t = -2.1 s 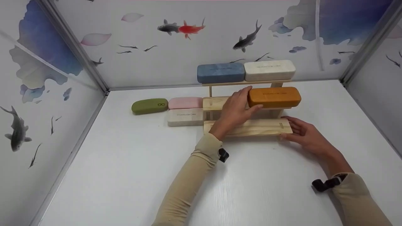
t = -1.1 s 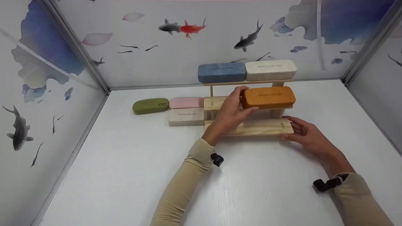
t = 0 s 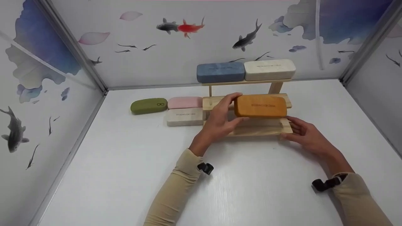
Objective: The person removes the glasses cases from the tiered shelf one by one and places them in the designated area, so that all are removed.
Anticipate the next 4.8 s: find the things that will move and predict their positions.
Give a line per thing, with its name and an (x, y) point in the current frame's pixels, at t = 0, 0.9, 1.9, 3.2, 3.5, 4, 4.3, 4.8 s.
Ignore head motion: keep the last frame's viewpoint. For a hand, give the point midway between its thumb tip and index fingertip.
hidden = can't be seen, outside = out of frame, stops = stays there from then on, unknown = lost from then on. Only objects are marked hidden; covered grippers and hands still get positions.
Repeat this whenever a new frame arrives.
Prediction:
orange glasses case: (261, 105) (225, 99) (197, 99) (167, 104) (160, 107) (150, 111) (147, 114) (144, 119)
left hand: (247, 107) (211, 100) (184, 101) (155, 106) (148, 109) (139, 113) (136, 115) (133, 119)

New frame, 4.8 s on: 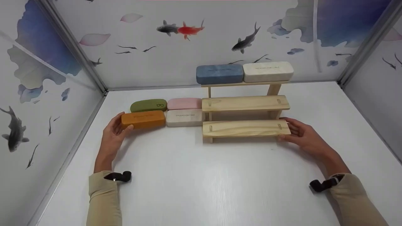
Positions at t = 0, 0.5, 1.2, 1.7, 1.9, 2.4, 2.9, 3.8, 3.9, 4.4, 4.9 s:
left hand: (132, 120) (133, 124) (138, 122) (139, 121) (141, 116) (164, 102) (184, 93) (204, 78) (205, 78) (206, 76) (205, 79)

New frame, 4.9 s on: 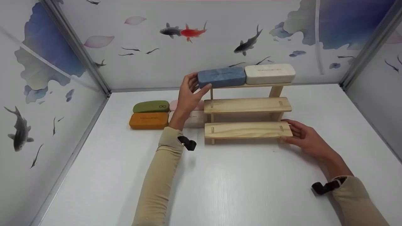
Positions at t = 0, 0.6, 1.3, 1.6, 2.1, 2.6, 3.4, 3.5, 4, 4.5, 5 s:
blue glasses case: (222, 77) (218, 82) (212, 91) (205, 99) (195, 106) (185, 111) (180, 120) (180, 121) (181, 125) (183, 131) (184, 135)
left hand: (207, 81) (203, 85) (197, 95) (191, 101) (181, 108) (171, 114) (166, 121) (167, 121) (168, 124) (172, 129) (175, 137)

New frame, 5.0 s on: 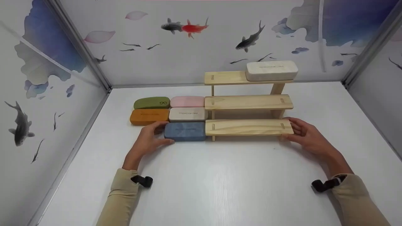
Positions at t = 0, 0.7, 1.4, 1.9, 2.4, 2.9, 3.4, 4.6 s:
left hand: (175, 133) (177, 132) (177, 122) (191, 110) (213, 98) (227, 85) (237, 76) (256, 72)

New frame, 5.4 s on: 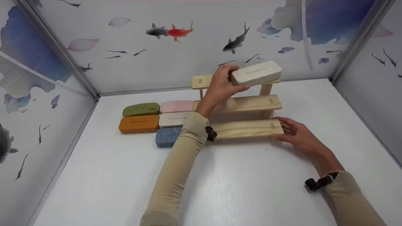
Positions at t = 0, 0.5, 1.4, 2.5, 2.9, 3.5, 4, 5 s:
cream white glasses case: (256, 73) (247, 80) (224, 92) (189, 114) (177, 116) (162, 123) (148, 128) (130, 137)
left hand: (245, 78) (237, 85) (213, 96) (175, 118) (163, 121) (150, 126) (136, 133) (120, 141)

